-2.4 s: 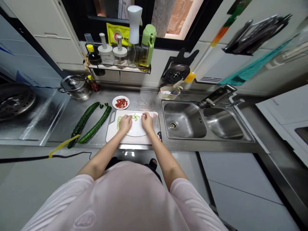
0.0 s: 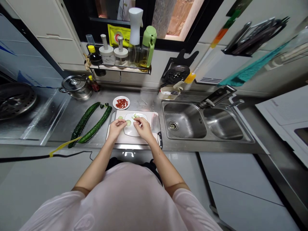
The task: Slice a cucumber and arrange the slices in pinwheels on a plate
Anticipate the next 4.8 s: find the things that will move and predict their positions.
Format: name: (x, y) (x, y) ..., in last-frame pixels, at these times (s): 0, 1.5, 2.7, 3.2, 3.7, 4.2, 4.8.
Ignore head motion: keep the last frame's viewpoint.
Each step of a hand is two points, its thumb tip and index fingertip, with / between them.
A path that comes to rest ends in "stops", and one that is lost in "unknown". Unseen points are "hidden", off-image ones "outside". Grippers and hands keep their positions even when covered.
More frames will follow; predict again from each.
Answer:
thin cucumber slice: (128, 123) (133, 121) (133, 119) (133, 119) (132, 118) (136, 124) (144, 125)
left hand: (127, 123)/(125, 121) (131, 119)/(132, 120) (134, 121)/(131, 114) (134, 122)/(131, 114) (134, 121)/(131, 114) (136, 123)/(135, 117) (142, 124)/(143, 121)
right hand: (135, 123)/(133, 120) (136, 118)/(136, 120) (135, 121)/(135, 122) (135, 121)/(135, 122) (135, 121)/(135, 122) (137, 123)/(138, 125) (145, 125)/(145, 127)

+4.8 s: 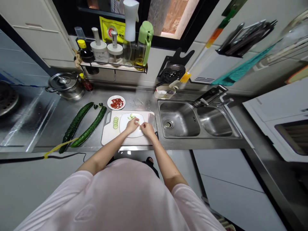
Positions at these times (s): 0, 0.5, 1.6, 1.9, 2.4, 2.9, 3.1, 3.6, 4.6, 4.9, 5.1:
left hand: (138, 125)/(139, 121) (138, 124)/(140, 122) (139, 123)/(140, 121) (140, 123)/(140, 121) (139, 123)/(140, 121) (139, 123)/(140, 121) (139, 123)/(140, 121) (139, 123)/(140, 121) (137, 126)/(137, 123) (130, 131)/(130, 128) (123, 130)/(123, 128)

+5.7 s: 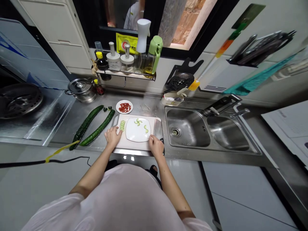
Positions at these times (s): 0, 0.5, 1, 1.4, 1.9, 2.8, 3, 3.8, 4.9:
thin cucumber slice: (122, 130) (122, 130) (121, 130) (126, 125) (132, 127) (135, 127) (134, 127) (134, 125) (132, 124)
left hand: (121, 131)/(119, 128) (121, 131)/(119, 130) (121, 131)/(120, 130) (125, 126)/(122, 125) (131, 128)/(129, 126) (133, 125)/(140, 132) (132, 125)/(138, 130) (133, 128)/(128, 125) (132, 126)/(124, 121)
right hand: (151, 138)/(150, 136) (150, 140)/(149, 138) (149, 141)/(148, 139) (148, 134)/(148, 132) (137, 125)/(135, 125) (137, 124)/(137, 127) stops

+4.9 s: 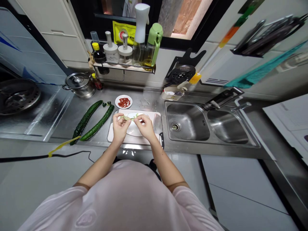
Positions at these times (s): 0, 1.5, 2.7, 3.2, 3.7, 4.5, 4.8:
thin cucumber slice: (131, 119) (137, 119) (145, 123) stops
left hand: (131, 120)/(123, 116) (135, 121)/(132, 116) (142, 124)/(143, 123) (143, 124)/(144, 123) stops
right hand: (135, 119)/(136, 122) (140, 119)/(142, 121) (148, 122)/(149, 123) (149, 122)/(151, 122) (150, 123)/(151, 123) (147, 126)/(146, 125) (149, 125)/(149, 123)

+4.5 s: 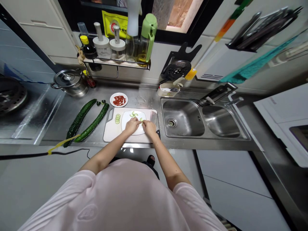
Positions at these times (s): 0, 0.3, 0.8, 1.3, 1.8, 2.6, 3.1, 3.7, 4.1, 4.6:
left hand: (139, 124)/(141, 123) (139, 123)/(141, 122) (139, 124)/(142, 123) (139, 123)/(142, 122) (138, 125)/(141, 123) (139, 124)/(142, 124) (139, 124)/(142, 123) (137, 126)/(140, 124) (136, 129)/(139, 127) (117, 130)/(119, 127)
right hand: (143, 124)/(143, 123) (146, 123)/(145, 121) (148, 121)/(147, 122) (147, 121)/(147, 122) (147, 121)/(147, 122) (147, 121)/(147, 122) (144, 123)/(147, 122) (145, 124)/(146, 122) (145, 128)/(145, 127) (147, 134)/(146, 134)

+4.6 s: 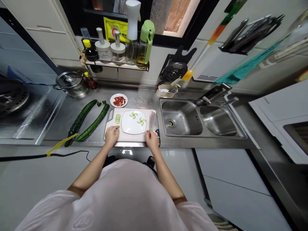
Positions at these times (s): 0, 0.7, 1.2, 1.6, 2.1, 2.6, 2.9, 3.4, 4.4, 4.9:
thin cucumber slice: (117, 122) (117, 122) (117, 122) (117, 121) (123, 120) (128, 123) (129, 121) (132, 119) stops
left hand: (117, 129)/(119, 127) (117, 122)/(115, 121) (116, 123)/(115, 122) (116, 122)/(116, 120) (123, 121)/(119, 118) (128, 123)/(124, 117) (129, 122)/(126, 115) (127, 115)/(132, 119) (133, 118)/(129, 110) (133, 118)/(131, 110)
right hand: (147, 133)/(146, 133) (145, 132)/(144, 132) (144, 132)/(143, 132) (144, 132)/(143, 132) (140, 125)/(140, 124) (128, 120)/(127, 119) (130, 119)/(131, 121) (134, 115)/(134, 118) (135, 119)/(135, 121) (136, 120)/(136, 121)

